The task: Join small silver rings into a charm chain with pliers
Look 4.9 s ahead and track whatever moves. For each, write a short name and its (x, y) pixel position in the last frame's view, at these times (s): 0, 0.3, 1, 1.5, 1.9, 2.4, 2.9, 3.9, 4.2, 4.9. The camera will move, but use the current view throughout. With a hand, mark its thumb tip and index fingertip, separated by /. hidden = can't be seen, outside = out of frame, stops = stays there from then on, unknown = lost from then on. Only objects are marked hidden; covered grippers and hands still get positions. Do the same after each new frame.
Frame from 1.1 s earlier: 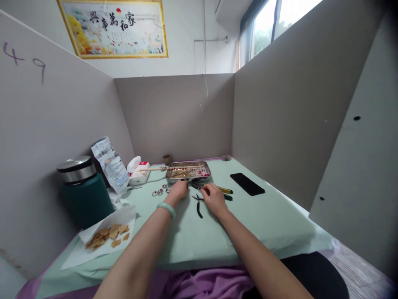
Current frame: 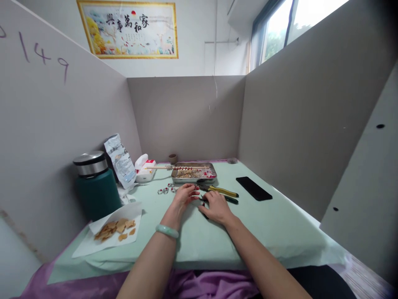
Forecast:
black-handled pliers: (205, 202) (205, 202) (205, 202) (205, 202) (205, 202) (206, 201) (217, 184) (203, 193) (205, 195) (204, 198)
small silver ring charm chain: (203, 190) (202, 189) (205, 190) (204, 187) (197, 184) (193, 182) (196, 184) stops
left hand: (197, 186)/(195, 186) (201, 189)/(199, 187) (206, 191)/(204, 191) (202, 187)/(202, 187) (195, 184)/(194, 184) (191, 180)/(193, 183) (195, 183)/(194, 183) (199, 188)/(197, 180) (199, 187)/(199, 182) (200, 187)/(199, 184)
right hand: (200, 206)/(204, 200) (206, 194)/(205, 195) (207, 190)/(206, 193) (210, 188)/(207, 190) (214, 193)/(215, 194) (208, 203)/(209, 202) (225, 180)/(212, 182) (204, 194)/(200, 196) stops

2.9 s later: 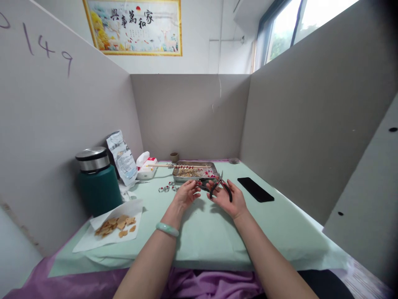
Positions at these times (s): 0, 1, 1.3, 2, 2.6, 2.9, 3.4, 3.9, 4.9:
black-handled pliers: (221, 184) (207, 192) (209, 195) (208, 198) (209, 198) (209, 199) (208, 198) (205, 192) (207, 192)
left hand: (197, 182)/(196, 182) (201, 187)/(199, 179) (201, 186)/(201, 182) (202, 186)/(201, 183) (202, 187)/(201, 185) (203, 187)/(201, 184) (201, 187)/(203, 186) (199, 187)/(201, 187) (204, 186)/(202, 181)
right hand: (227, 180)/(214, 181) (206, 193)/(201, 196) stops

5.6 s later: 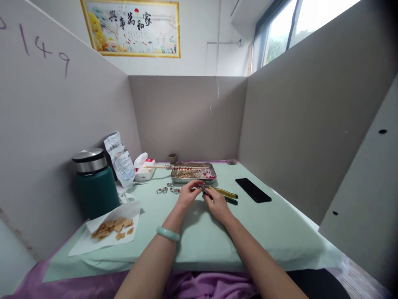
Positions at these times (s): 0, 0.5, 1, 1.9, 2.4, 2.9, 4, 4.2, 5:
black-handled pliers: (206, 194) (207, 195) (206, 195) (203, 202) (208, 200) (205, 205) stops
left hand: (203, 188)/(203, 183) (206, 188)/(206, 196) unknown
right hand: (205, 195)/(201, 190) (206, 192)/(203, 197) (206, 192)/(203, 196) (203, 198)/(200, 204) (208, 193)/(212, 198) (208, 190)/(205, 192) (205, 192)/(206, 196) (204, 192)/(206, 197) (205, 192)/(205, 187)

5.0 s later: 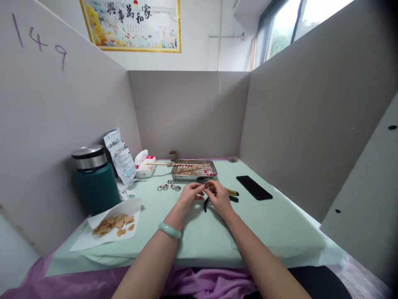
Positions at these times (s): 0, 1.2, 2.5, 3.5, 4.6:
left hand: (205, 186)/(205, 187) (206, 188)/(205, 187) (192, 174)/(203, 178) (206, 187)/(206, 188) (207, 189)/(204, 192)

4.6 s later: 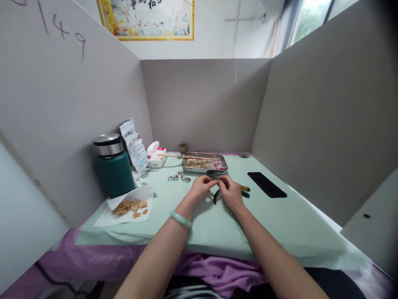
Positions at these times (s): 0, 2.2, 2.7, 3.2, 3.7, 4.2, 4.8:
black-handled pliers: (217, 194) (217, 194) (217, 194) (217, 194) (220, 189) (222, 183) (216, 181)
small silver ring charm chain: (217, 180) (218, 180) (216, 180) (210, 177) (209, 177) (210, 178) (207, 174)
right hand: (220, 182)/(218, 179) (221, 183)/(218, 179) (219, 182)/(217, 179) (218, 187)/(222, 189) (224, 186)/(223, 185) (221, 180)/(219, 179) (217, 179)/(213, 181)

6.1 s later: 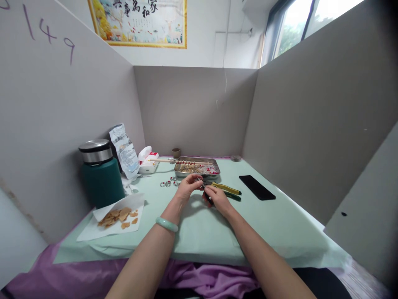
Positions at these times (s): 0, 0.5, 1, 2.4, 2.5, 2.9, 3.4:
small silver ring charm chain: (201, 178) (203, 180) (204, 182) (208, 183) (206, 181) stops
left hand: (202, 182)/(201, 177) (204, 183)/(203, 178) (205, 184)/(204, 179) (209, 187)/(209, 185) (208, 184)/(208, 180) (206, 183)/(206, 179) (204, 182)/(207, 177)

